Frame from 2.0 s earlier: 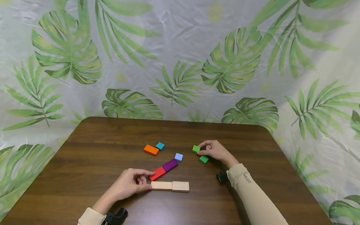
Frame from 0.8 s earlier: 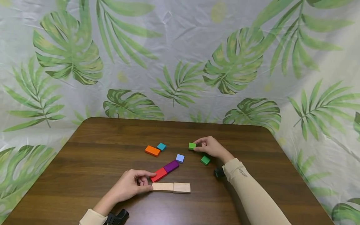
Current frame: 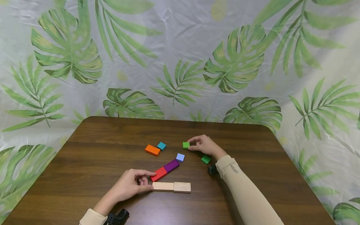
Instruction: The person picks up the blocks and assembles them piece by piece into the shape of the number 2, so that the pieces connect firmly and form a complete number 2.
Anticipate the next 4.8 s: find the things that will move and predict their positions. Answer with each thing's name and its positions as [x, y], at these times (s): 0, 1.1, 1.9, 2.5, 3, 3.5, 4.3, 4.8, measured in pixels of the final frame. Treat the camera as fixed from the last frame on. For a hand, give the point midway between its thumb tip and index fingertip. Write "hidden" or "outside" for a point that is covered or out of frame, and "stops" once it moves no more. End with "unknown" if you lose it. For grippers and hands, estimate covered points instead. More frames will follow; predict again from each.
light green square block: [186, 145] [184, 145] [180, 147] stops

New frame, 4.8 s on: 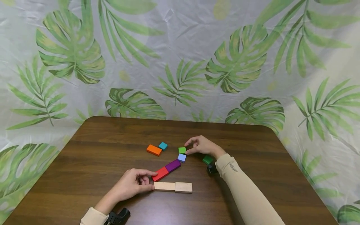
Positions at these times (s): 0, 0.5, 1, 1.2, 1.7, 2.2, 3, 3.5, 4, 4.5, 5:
dark green square block: [208, 160] [208, 160] [208, 160] [208, 160] [207, 160] [207, 160] [207, 159] [206, 153] [200, 143] [192, 139] [188, 139]
right hand: [188, 149] [196, 148] [204, 151] [207, 154] [211, 159] [211, 160] [211, 160] [210, 154] [203, 145] [194, 140] [190, 140]

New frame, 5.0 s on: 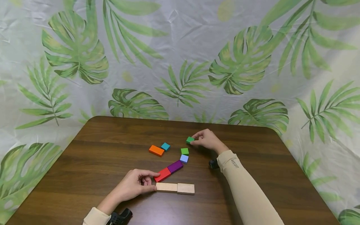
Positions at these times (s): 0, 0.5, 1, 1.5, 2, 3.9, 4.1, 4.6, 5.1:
dark green square block: [190, 140] [187, 141] [186, 142] [184, 142] [183, 142] [181, 145] [180, 145] hidden hidden
right hand: [193, 141] [190, 141] [189, 142] [188, 141] [188, 141] [185, 142] [183, 142] [172, 144] [164, 150]

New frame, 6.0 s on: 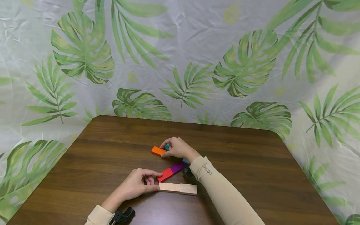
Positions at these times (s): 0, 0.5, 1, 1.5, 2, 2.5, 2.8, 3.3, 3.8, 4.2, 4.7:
orange rectangular block: [159, 151] [158, 153] [159, 154] [160, 151] [177, 142] [181, 143] [180, 144] [177, 145] [172, 146] stops
right hand: [163, 152] [164, 154] [165, 154] [167, 151] [182, 143] [187, 143] [186, 144] [182, 145] [177, 145] stops

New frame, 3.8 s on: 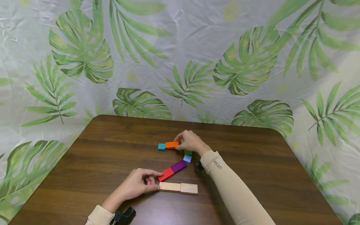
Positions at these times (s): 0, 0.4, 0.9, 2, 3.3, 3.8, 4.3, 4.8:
right hand: [177, 145] [176, 144] [177, 142] [177, 142] [164, 145] [164, 146] [166, 145] [166, 143]

